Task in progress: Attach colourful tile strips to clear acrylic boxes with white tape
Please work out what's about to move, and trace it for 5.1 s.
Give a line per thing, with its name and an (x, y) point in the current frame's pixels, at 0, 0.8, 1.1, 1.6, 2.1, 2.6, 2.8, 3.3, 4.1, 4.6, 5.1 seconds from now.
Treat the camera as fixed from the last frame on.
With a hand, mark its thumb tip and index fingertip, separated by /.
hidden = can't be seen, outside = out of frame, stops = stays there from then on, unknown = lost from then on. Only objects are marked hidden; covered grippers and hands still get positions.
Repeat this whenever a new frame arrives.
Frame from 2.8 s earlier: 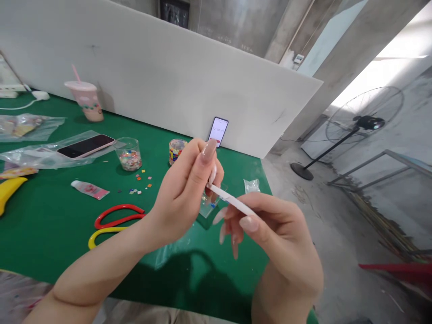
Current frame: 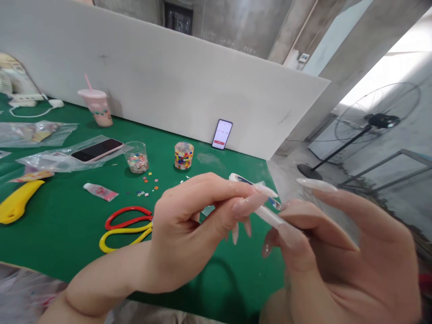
white tape roll: (257, 192) (259, 196) (259, 197) (257, 199) (254, 201) (262, 215) (263, 215) (258, 207) (257, 204) (260, 202) (264, 199)
left hand: (257, 190)/(271, 211) (252, 223)/(272, 216) (245, 219)/(273, 220) (244, 221)/(266, 220) (249, 225)/(257, 223) (250, 233)/(263, 235) (249, 230)/(266, 232) (250, 227)/(268, 231) (250, 227)/(267, 230) (261, 230)/(267, 226) (252, 226)/(276, 222)
right hand: (274, 208)/(320, 193) (285, 213)/(329, 189) (277, 215)/(321, 183) (275, 217)/(310, 171) (271, 219)/(305, 164) (276, 221)/(305, 167) (275, 221)/(305, 166) (281, 225)/(309, 168) (282, 218)/(306, 168) (278, 225)/(305, 169) (285, 220)/(307, 174)

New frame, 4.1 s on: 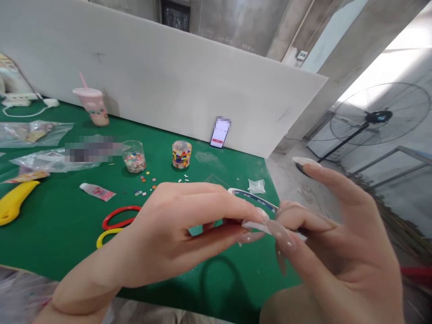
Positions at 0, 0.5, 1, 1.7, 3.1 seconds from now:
white tape roll: (254, 202) (256, 200) (260, 197) (263, 202) (268, 201)
left hand: (246, 226)/(263, 229) (257, 229)/(264, 224) (248, 224)/(272, 220) (243, 229)/(274, 236) (253, 236)/(281, 232)
right hand: (279, 216)/(304, 165) (275, 223)/(302, 165) (282, 218)/(304, 170) (279, 221)/(295, 168) (283, 227)/(301, 169)

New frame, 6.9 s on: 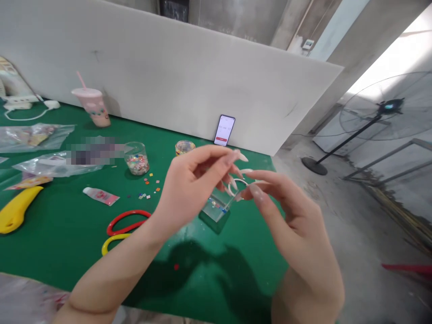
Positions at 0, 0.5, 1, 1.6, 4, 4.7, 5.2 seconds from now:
small piece of white tape: hidden (206, 133) (221, 143) (267, 204) hidden (290, 244) (316, 243)
left hand: (233, 150)/(243, 160) (209, 131)/(208, 139) (214, 147)/(222, 153) (262, 203)/(261, 177) unknown

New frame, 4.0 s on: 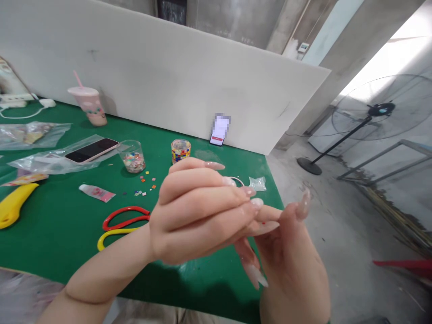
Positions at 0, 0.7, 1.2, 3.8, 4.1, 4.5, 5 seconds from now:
small piece of white tape: hidden (258, 219) (272, 213) (274, 254) (275, 258) (273, 258) (270, 255)

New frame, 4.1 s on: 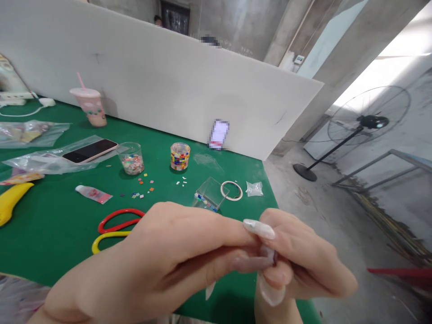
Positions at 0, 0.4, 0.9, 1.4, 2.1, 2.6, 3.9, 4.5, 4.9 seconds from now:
small red tile: hidden (273, 260) hidden hidden (266, 247) (268, 248) hidden hidden hidden
small piece of white tape: (270, 255) (269, 256) (266, 254) (267, 254) (263, 247) (265, 249) hidden hidden (249, 248)
left hand: (305, 259)/(299, 234) (244, 272)/(260, 264) (233, 249)/(249, 261) (244, 256)/(259, 263) (237, 246)/(256, 259) (245, 248)/(259, 253) (266, 226)/(235, 237) (272, 235)/(258, 260) (248, 220)/(251, 246)
right hand: (255, 268)/(254, 218) (247, 268)/(242, 230) (245, 267)/(236, 232) (247, 263)/(234, 226) (259, 255)/(241, 226) (248, 262)/(252, 214) (252, 273)/(227, 220) (263, 263)/(254, 229) (240, 255)/(235, 225)

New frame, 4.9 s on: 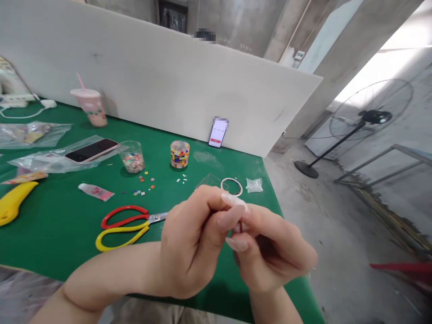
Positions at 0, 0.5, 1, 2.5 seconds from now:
left hand: (239, 205)/(241, 227) (243, 199)/(239, 229) (247, 210)/(244, 232) (225, 167)/(218, 205)
right hand: (229, 233)/(222, 204) (236, 229)/(229, 211) (218, 222)/(244, 213) (226, 202)/(225, 170)

